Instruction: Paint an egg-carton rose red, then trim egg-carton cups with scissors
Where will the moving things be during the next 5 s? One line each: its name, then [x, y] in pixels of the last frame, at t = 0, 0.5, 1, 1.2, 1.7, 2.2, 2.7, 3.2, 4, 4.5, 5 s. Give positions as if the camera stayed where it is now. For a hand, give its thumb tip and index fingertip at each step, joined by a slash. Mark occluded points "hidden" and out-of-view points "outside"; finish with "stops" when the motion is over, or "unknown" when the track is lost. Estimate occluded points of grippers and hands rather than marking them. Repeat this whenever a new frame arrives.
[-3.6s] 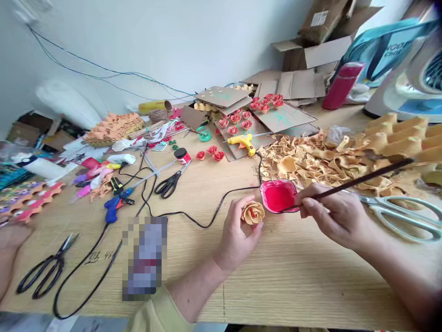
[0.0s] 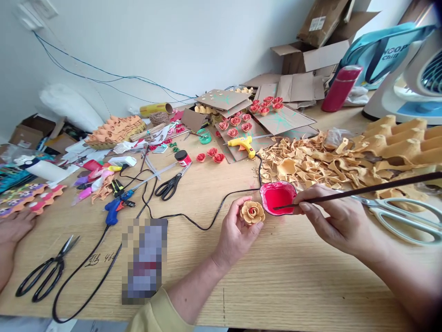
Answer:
egg-carton rose: [252, 213] [253, 213] [254, 213] [255, 213] [259, 217] [259, 219] [260, 221] [259, 218] [257, 217] [256, 217] [250, 214]
long dark paintbrush: [358, 191] [327, 196] [344, 185] [352, 196] [348, 194] [350, 198] [353, 206] [351, 203] [349, 230] [349, 238] [353, 214]
left hand: [264, 223]/[251, 200] [263, 223]/[252, 200] [264, 223]/[252, 200] [267, 225]/[253, 201] [267, 226]/[263, 205] [269, 228]/[265, 209] [270, 228]/[269, 214] [270, 228]/[263, 207] [270, 229]/[255, 208] [268, 229]/[257, 205] [266, 225]/[250, 201]
right hand: [301, 206]/[296, 208] [293, 208]/[290, 213] [301, 204]/[295, 210] [317, 203]/[302, 203] [310, 207]/[296, 208] [311, 210]/[296, 214] [315, 217]/[295, 218] [313, 212]/[296, 212] [297, 226]/[287, 223] [297, 230]/[284, 225] [305, 213]/[294, 207]

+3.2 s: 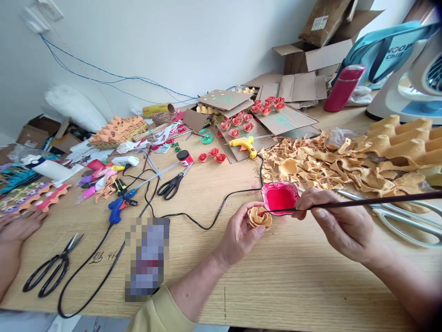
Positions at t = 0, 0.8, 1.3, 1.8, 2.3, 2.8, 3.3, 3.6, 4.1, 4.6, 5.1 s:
egg-carton rose: [260, 218] [258, 217] [257, 217] [251, 213] [250, 209] [252, 212] stops
long dark paintbrush: [352, 203] [350, 230] [350, 238] [354, 214] [340, 191] [330, 190] [353, 217] [353, 231] [351, 234] [350, 249] [351, 245]
left hand: [271, 228]/[264, 207] [271, 229]/[256, 208] [269, 229]/[258, 205] [267, 225]/[252, 201] [261, 219]/[249, 199] [263, 223]/[252, 201] [265, 224]/[255, 205] [266, 225]/[256, 207] [265, 224]/[256, 206] stops
right hand: [314, 212]/[296, 212] [298, 225]/[288, 223] [297, 230]/[284, 224] [306, 213]/[295, 207] [300, 204]/[299, 215] [300, 204]/[301, 217] [315, 220]/[296, 219] [304, 228]/[287, 225] [311, 233]/[288, 230] [310, 245]/[286, 239] [307, 241]/[286, 234]

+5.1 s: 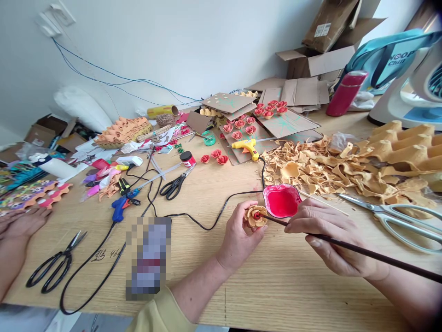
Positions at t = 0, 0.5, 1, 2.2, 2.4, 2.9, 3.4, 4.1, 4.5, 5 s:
long dark paintbrush: [352, 247] [359, 204] [323, 200] [348, 250] [348, 245] [348, 261] [348, 251] [355, 206] [333, 203] [355, 202]
left hand: [267, 226]/[258, 204] [264, 225]/[253, 205] [261, 223]/[253, 203] [266, 225]/[257, 207] [267, 226]/[258, 206] [266, 225]/[259, 207] [265, 225]/[259, 208] [258, 223]/[251, 202] stops
right hand: [308, 243]/[288, 235] [310, 208]/[299, 212] [296, 209]/[294, 218] [292, 235]/[280, 231] [298, 236]/[283, 233] [291, 237]/[277, 232] [296, 237]/[281, 231] [309, 206]/[297, 206] [298, 211]/[295, 218] [326, 205]/[307, 215]

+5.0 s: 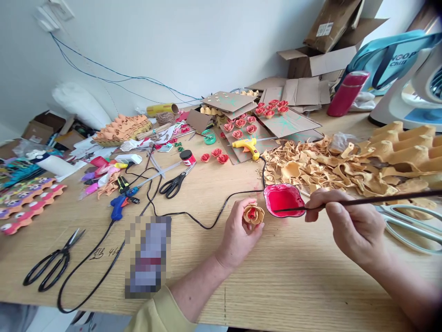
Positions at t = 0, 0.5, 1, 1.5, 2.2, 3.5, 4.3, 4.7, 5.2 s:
long dark paintbrush: [358, 202] [348, 239] [348, 231] [346, 254] [313, 280] [346, 254] [348, 232] [360, 203] [357, 201]
left hand: [258, 225]/[256, 203] [265, 227]/[261, 208] [263, 225]/[262, 210] [262, 224]/[260, 212] [260, 224]/[260, 214] [269, 225]/[256, 215] [271, 224]/[257, 214] [267, 223]/[254, 207] [259, 223]/[253, 206]
right hand: [328, 205]/[309, 215] [296, 228]/[281, 226] [304, 231]/[290, 228] [300, 244]/[285, 236] [281, 255]/[271, 251] [299, 243]/[284, 237] [297, 228]/[284, 227] [305, 204]/[297, 207] [305, 206]/[302, 215]

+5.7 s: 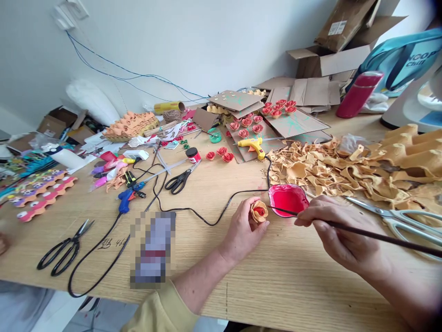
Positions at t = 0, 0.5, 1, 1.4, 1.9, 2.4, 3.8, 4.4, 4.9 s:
long dark paintbrush: [355, 231] [355, 238] [355, 236] [356, 240] [362, 239] [364, 227] [371, 211] [360, 246] [357, 258]
right hand: [312, 223]/[302, 225] [299, 226]/[288, 227] [307, 225]/[296, 228] [305, 225]/[295, 227] [308, 224]/[298, 227] [312, 218]/[300, 217] [326, 209]/[312, 215] [301, 228]/[290, 228] [294, 234]/[284, 229]

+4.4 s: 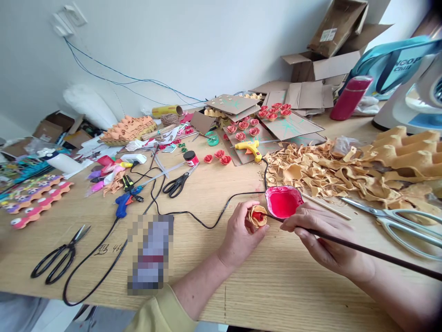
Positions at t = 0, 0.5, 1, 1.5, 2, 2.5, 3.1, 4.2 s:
long dark paintbrush: [352, 245] [350, 257] [346, 273] [352, 254] [351, 255] [344, 270] [363, 223] [354, 231]
right hand: [296, 229]/[286, 229] [290, 235]/[280, 230] [291, 240]/[279, 232] [298, 234]/[286, 227] [295, 235]/[285, 231] [291, 239]/[280, 232] [306, 216]/[297, 218] [310, 222]/[298, 226]

